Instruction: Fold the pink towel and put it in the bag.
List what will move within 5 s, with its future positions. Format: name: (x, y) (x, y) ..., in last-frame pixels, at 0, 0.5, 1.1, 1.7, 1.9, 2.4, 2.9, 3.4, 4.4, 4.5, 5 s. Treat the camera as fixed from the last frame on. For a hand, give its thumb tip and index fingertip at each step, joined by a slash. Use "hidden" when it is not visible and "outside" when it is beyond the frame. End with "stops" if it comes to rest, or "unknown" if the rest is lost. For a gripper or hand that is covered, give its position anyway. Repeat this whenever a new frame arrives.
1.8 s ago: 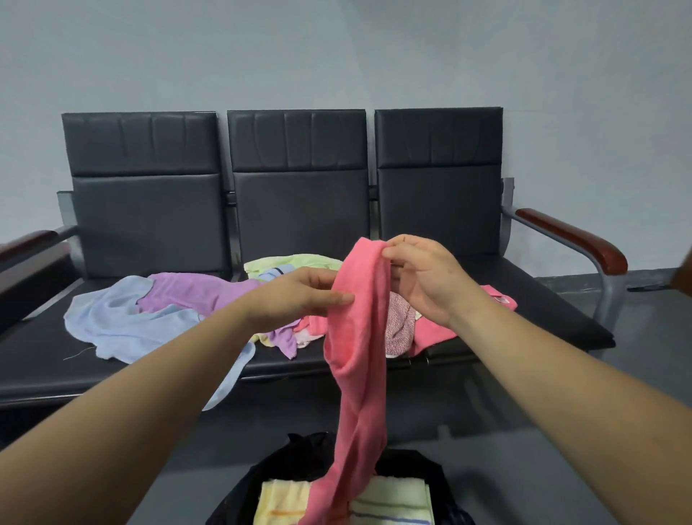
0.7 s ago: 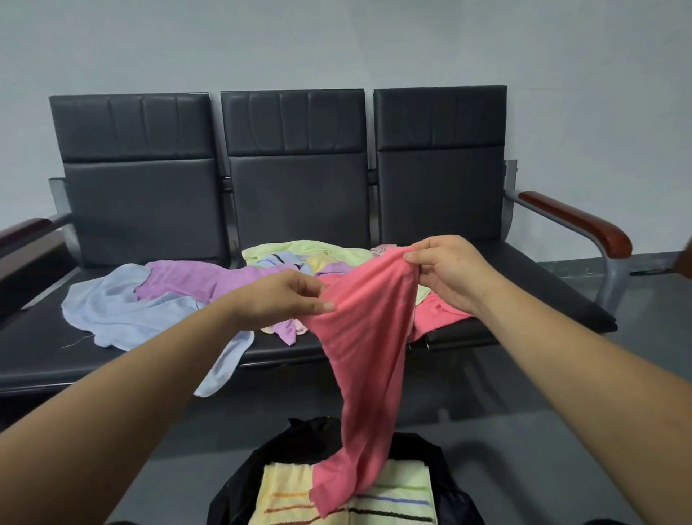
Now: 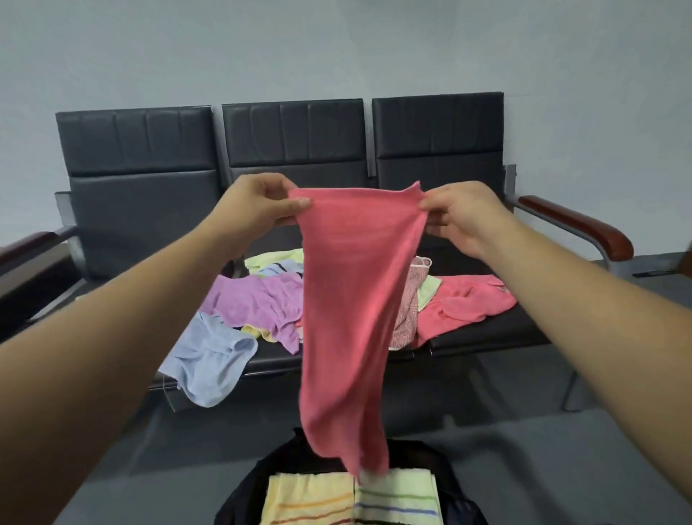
pink towel: (349, 314) (368, 313) (370, 341) (349, 334) (356, 332) (388, 337) (363, 347) (367, 354) (373, 321) (372, 323) (373, 330)
left hand: (309, 205)/(303, 205) (343, 201)/(340, 204) (357, 314)/(364, 312) (324, 240)/(345, 242) (323, 246)/(343, 260) (373, 306)/(370, 311) (341, 284)/(361, 285) (340, 311)/(344, 305) (324, 266)/(333, 272) (331, 270)/(339, 268) (327, 269)/(328, 271)
right hand: (418, 213)/(416, 206) (377, 216)/(370, 213) (392, 194)/(388, 189) (369, 296)/(358, 298) (364, 264)/(357, 258) (383, 256)/(385, 256) (375, 283)/(366, 284) (392, 288)/(390, 281) (413, 256)/(405, 258) (413, 253)/(403, 255) (417, 262)/(414, 262)

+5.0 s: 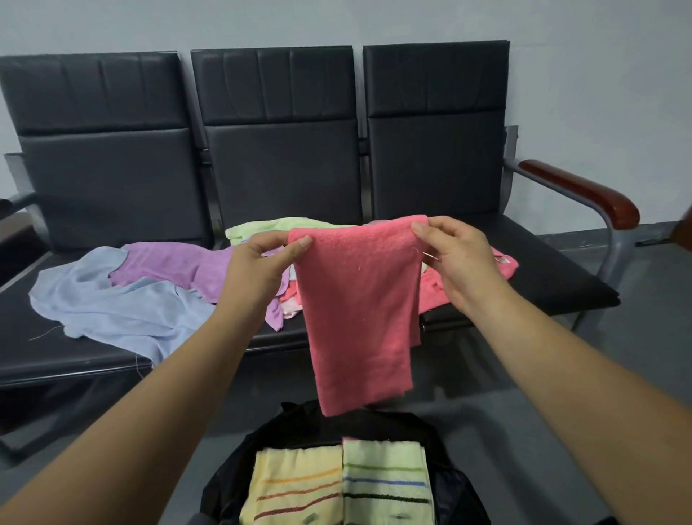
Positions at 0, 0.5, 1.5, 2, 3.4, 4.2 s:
pink towel: (360, 308) (356, 333) (355, 341) (359, 346) (387, 478) (387, 478)
brown patterned towel: (376, 270) (376, 270) (376, 270) (376, 270) (376, 270) (359, 258)
left hand: (308, 238)/(309, 240) (325, 239)/(316, 226) (317, 311)/(321, 291) (311, 318)/(316, 311) (344, 418)/(343, 422) (311, 281)/(314, 278)
right hand: (412, 230)/(409, 230) (353, 268)/(374, 213) (386, 306)/(388, 285) (393, 328)/(392, 308) (419, 403)/(421, 403) (357, 273)/(369, 275)

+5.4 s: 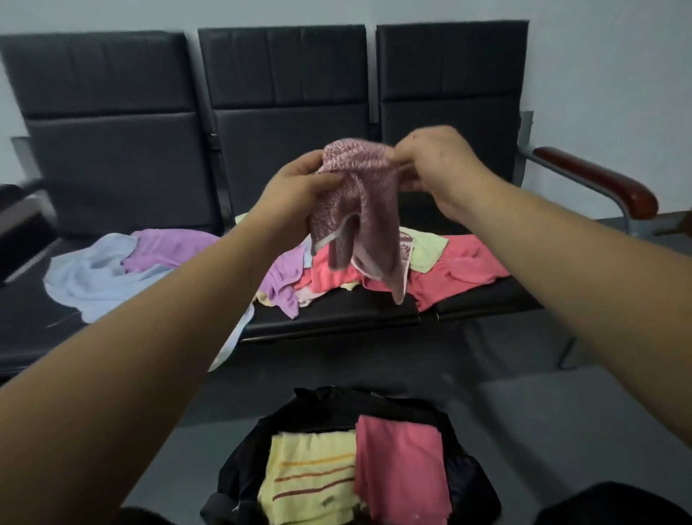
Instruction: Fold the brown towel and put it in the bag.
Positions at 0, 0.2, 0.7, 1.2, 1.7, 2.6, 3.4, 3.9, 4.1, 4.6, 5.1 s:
brown patterned towel: (362, 211) (369, 217) (368, 397) (325, 372) (326, 239) (366, 308) (408, 298) (388, 292) (405, 255) (424, 353) (324, 351)
left hand: (340, 184)/(353, 165) (342, 181)/(363, 151) (322, 189)/(329, 201) (268, 169)/(240, 180) outside (305, 37)/(310, 51) (290, 134)/(289, 157) (278, 90)/(282, 98) (301, 133)/(302, 133) (345, 241)/(362, 233) (291, 178)/(330, 178)
right hand: (384, 160)/(391, 158) (386, 158)/(393, 161) (362, 202)/(364, 206) (384, 202)/(414, 192) (494, 2)/outside (408, 65)/(386, 57) (413, 99)/(412, 94) (421, 75)/(417, 66) (410, 45)/(403, 39) (420, 127)/(416, 122) (375, 232)/(361, 235)

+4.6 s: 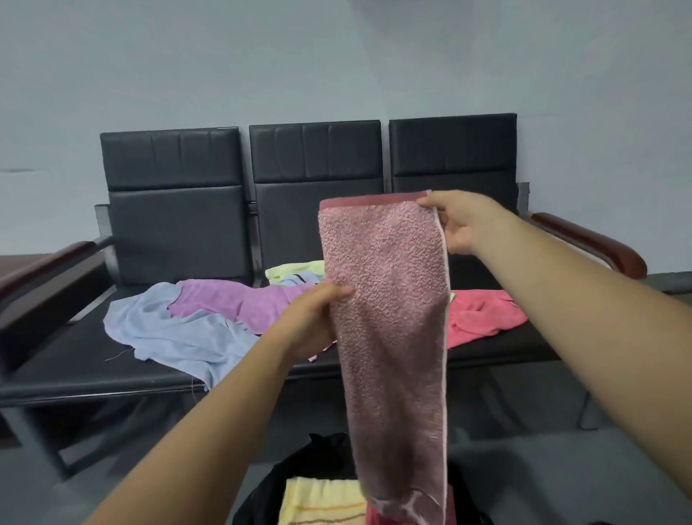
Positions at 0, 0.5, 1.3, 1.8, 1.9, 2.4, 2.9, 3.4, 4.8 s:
brown patterned towel: (391, 352) (339, 347) (389, 339) (349, 355) (364, 359) (384, 351) (383, 347) (381, 352) (363, 364)
left hand: (357, 292)/(370, 286) (319, 246)/(347, 247) (357, 288)/(365, 287) (336, 293)/(341, 272) (332, 296)/(337, 292) (341, 291)/(346, 291) (339, 289)/(343, 286) (337, 299)/(337, 306) (343, 322)/(351, 321)
right hand: (414, 210)/(411, 206) (380, 286)/(370, 288) (416, 240)/(402, 246) (389, 298)/(381, 291) (390, 293)/(387, 288) (414, 272)/(402, 270) (416, 273)/(409, 274) (418, 292)/(413, 293) (401, 311)/(402, 303)

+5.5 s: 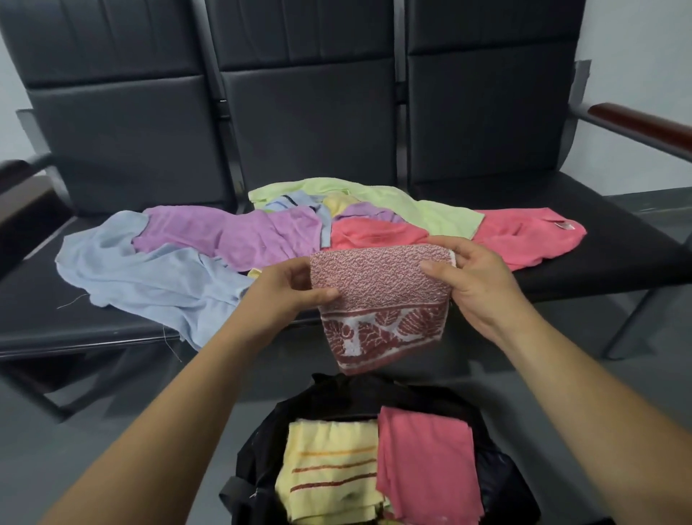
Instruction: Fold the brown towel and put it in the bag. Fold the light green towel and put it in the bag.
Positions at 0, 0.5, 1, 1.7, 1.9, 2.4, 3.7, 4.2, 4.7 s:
brown patterned towel: (382, 303) (388, 302) (418, 368) (437, 470) (437, 440) stops
light green towel: (368, 197) (368, 197) (368, 197) (368, 197) (368, 197) (368, 197) (422, 178) (395, 133) hidden
left hand: (338, 294)/(337, 276) (334, 264)/(338, 254) (370, 324)/(362, 306) (393, 417)/(372, 404) (388, 373)/(385, 367) (333, 263)/(333, 247) (402, 155)/(403, 165) outside/(401, 23) outside
right hand: (414, 264)/(421, 240) (443, 264)/(444, 250) (434, 340)/(429, 343) (467, 406)/(472, 406) (450, 351)/(446, 353) (425, 244)/(428, 238) (429, 143)/(437, 124) (392, 149)/(395, 135) outside

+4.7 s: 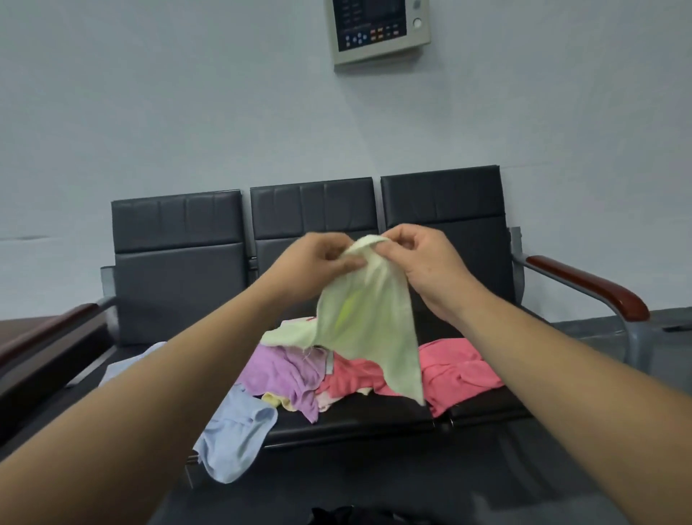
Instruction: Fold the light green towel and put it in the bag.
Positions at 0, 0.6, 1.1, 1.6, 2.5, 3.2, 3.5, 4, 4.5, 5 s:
light green towel: (368, 314) (342, 320) (346, 281) (376, 383) (365, 404) (372, 382) (368, 399) (373, 397) (382, 412) (373, 429)
left hand: (365, 262)/(357, 268) (284, 231)/(287, 247) (278, 200)/(298, 207) (270, 256)/(288, 249) (352, 292)/(349, 302) (327, 263)/(318, 251) (334, 266)/(328, 277) (355, 345)/(355, 339) (332, 312)/(355, 302) (336, 320)/(356, 324)
right hand: (371, 244)/(371, 249) (452, 274)/(453, 283) (462, 211)/(461, 213) (468, 227)/(465, 227) (364, 275)/(366, 284) (413, 257)/(414, 242) (390, 277)/(388, 269) (385, 262)/(382, 256) (396, 308)/(393, 316) (389, 337)/(383, 332)

